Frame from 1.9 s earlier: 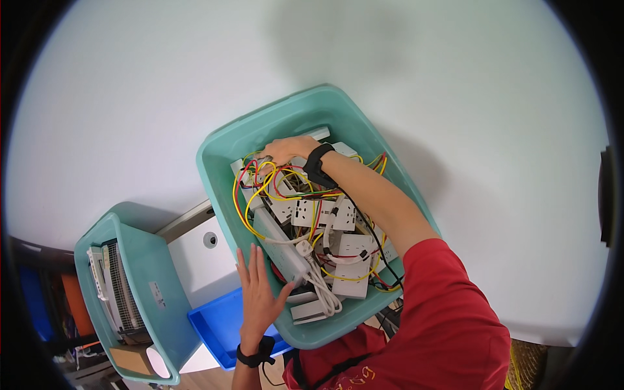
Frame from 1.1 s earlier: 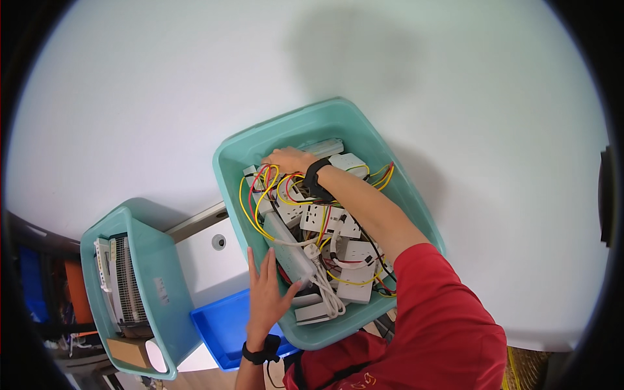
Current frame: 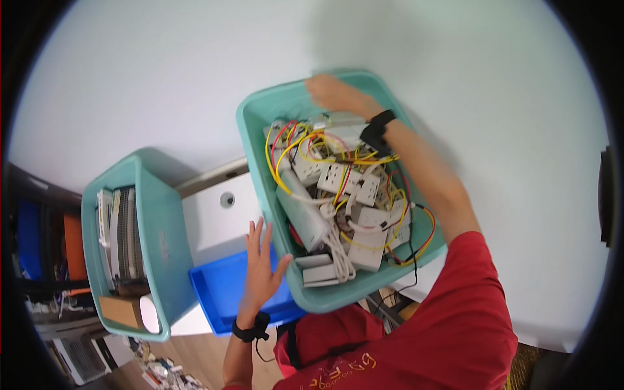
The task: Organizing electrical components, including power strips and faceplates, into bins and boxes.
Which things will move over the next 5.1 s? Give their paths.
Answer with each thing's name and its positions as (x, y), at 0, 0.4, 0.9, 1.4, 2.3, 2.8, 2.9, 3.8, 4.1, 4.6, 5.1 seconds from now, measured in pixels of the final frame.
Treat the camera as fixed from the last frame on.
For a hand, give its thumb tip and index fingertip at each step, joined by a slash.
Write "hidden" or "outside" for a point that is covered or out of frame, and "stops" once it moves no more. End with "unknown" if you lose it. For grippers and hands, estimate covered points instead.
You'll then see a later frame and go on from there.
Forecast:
white square faceplate: hidden (288, 258) (288, 258) (289, 257) (245, 313) (243, 346) (263, 350) (407, 248) (418, 228) (434, 197) (412, 182)
left hand: (292, 259)/(271, 228) (239, 299)/(223, 286) (235, 318)/(225, 309) (250, 324)/(243, 310) (250, 327)/(236, 304) (229, 334)/(234, 327) (245, 332)/(254, 329) (299, 301)/(298, 294) (305, 301)/(305, 290) (302, 298)/(301, 289) (300, 296)/(301, 286)
right hand: (311, 96)/(308, 91) (309, 143)/(350, 155) (263, 328)/(270, 316) (294, 268)/(293, 260) (263, 300)/(260, 301) (263, 346)/(259, 322) (272, 356)/(268, 324) (411, 255)/(414, 241) (421, 235)/(424, 225) (440, 195)/(443, 193) (414, 184)/(415, 177)

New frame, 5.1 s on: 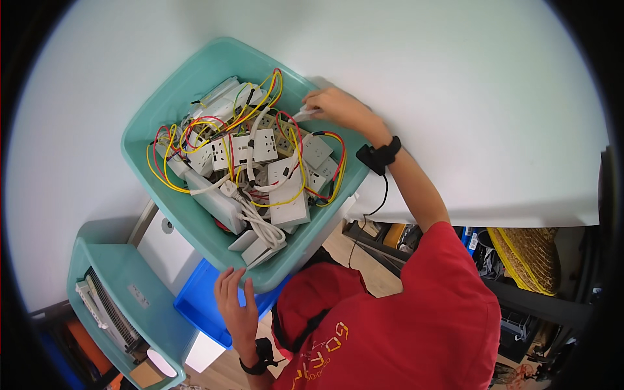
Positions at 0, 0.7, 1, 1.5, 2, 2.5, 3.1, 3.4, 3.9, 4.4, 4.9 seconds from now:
white square faceplate: (306, 113) (318, 151) (318, 151) (318, 151) hidden hidden hidden hidden hidden hidden hidden
blue plastic tray: (207, 300) (207, 300) (207, 300) (207, 300) (234, 283) (241, 284) (268, 310) (270, 332) (262, 373) outside outside
left hand: (248, 282)/(242, 272) (254, 287)/(249, 277) (238, 296)/(227, 284) (224, 336)/(216, 337) (224, 326)/(218, 329) (228, 329)/(222, 327) (258, 355)/(258, 351) (272, 375)/(278, 371) outside outside outside
right hand: (311, 114)/(309, 106) (332, 128)/(311, 133) (332, 132)/(317, 126) (288, 310)/(277, 298) (291, 273)/(292, 255) (283, 268)/(290, 248) (305, 275)/(303, 264) (295, 291)/(289, 281) (257, 344)/(251, 339) (225, 372)/(220, 368) (197, 389)/(194, 385)

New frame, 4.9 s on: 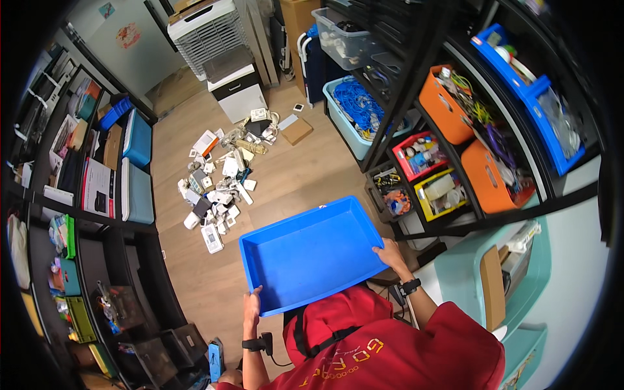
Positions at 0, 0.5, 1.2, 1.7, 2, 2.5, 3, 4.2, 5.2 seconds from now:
blue plastic tray: (312, 254) (276, 206) (269, 157) (283, 168) (287, 169) (287, 165) stops
flat brown cardboard box: (296, 131) (296, 131) (296, 131) (296, 131) (296, 131) (296, 131) (295, 131) (290, 168) (286, 164)
left hand: (259, 286)/(260, 291) (228, 237)/(227, 241) (226, 184)/(220, 183) (257, 186)/(253, 187) (263, 186)/(260, 187) (258, 168)/(254, 173) (287, 140)/(284, 143) (284, 183)/(281, 177) (260, 177)/(255, 170)
right hand: (373, 248)/(374, 241) (334, 197)/(339, 195) (319, 151)/(325, 145) (316, 163)/(320, 160) (316, 165)/(320, 164) (312, 152)/(321, 151) (303, 130)/(313, 128) (299, 169)/(308, 165) (312, 153)/(313, 152)

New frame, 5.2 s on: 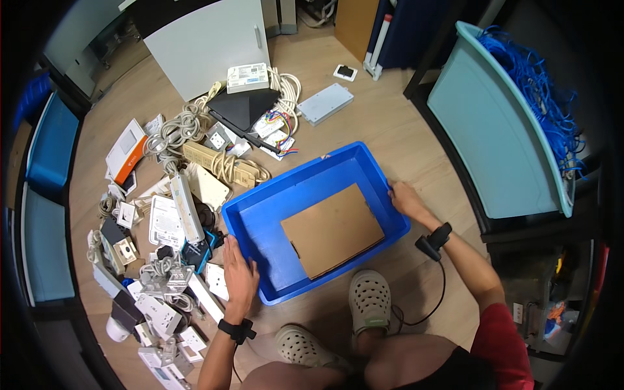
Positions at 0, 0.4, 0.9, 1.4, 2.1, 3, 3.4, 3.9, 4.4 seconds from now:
yellowed power strip wrapped in its cord: (220, 164) (220, 164) (219, 162) (219, 161) (290, 194) (284, 195) stops
white power strip with gray cord: (186, 208) (186, 208) (186, 208) (186, 208) (185, 205) (178, 218) (190, 244) (280, 247) (295, 210)
left hand: (248, 260)/(231, 238) (225, 206)/(216, 211) (224, 171)/(216, 173) (212, 202)/(208, 198) (203, 220)/(180, 228) (181, 235)/(188, 236) (208, 298)/(197, 264) (261, 275)/(272, 264) (280, 226)/(277, 212)
right hand: (390, 193)/(389, 186) (332, 149)/(339, 145) (245, 185)/(252, 163) (241, 180)/(247, 158) (344, 200)/(332, 170) (337, 193)/(318, 169) (323, 186)/(311, 151) (359, 213)/(338, 194) (375, 202)/(372, 180)

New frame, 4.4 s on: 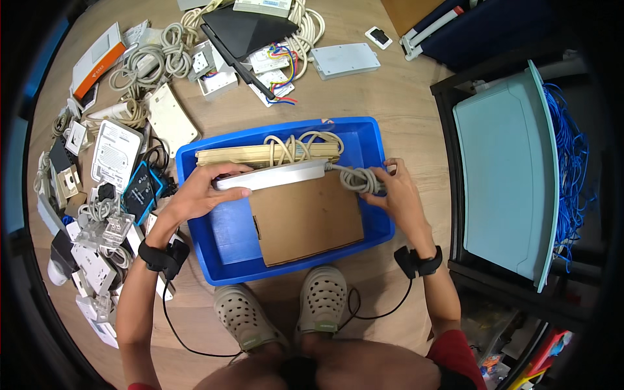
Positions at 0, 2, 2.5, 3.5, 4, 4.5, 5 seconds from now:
yellowed power strip wrapped in its cord: (268, 153) (268, 153) (293, 166) (280, 163) stops
white power strip with gray cord: (271, 176) (251, 191) (240, 185) stops
left hand: (247, 194)/(248, 172) (213, 199)/(214, 178) (201, 194)/(200, 176) (203, 185)/(198, 184) (208, 182)/(201, 162) (206, 116)/(163, 109) (191, 117)/(149, 113)
right hand: (366, 195)/(372, 168) (329, 179)/(341, 148) (350, 178)/(356, 162) (327, 199)/(340, 182) (328, 211)/(338, 195) (259, 155)/(269, 137) (242, 98)/(252, 74)

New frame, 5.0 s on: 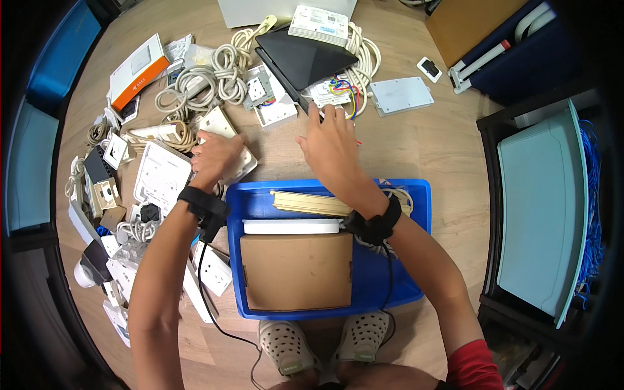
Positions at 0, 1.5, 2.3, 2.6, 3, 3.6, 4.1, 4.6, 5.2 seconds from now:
cream power strip with blue sockets: (226, 144) (287, 285) (385, 280) (377, 282) (402, 269) (422, 272) (436, 272) (434, 269) (442, 282)
left hand: (241, 145)/(195, 136) (236, 322)/(267, 272) (357, 308)/(364, 276) (365, 307)/(363, 271) (387, 289)/(382, 262) (389, 273)/(388, 255) (372, 251)/(381, 230) (373, 244)/(377, 233) (412, 291)/(422, 244)
right hand: (302, 136)/(313, 111) (360, 227)/(370, 182) (400, 280)/(407, 254) (425, 255)/(442, 220) (444, 246)/(460, 218) (463, 274)/(493, 247) (477, 259)/(498, 244) (485, 244)/(498, 229) (482, 327)/(508, 312)

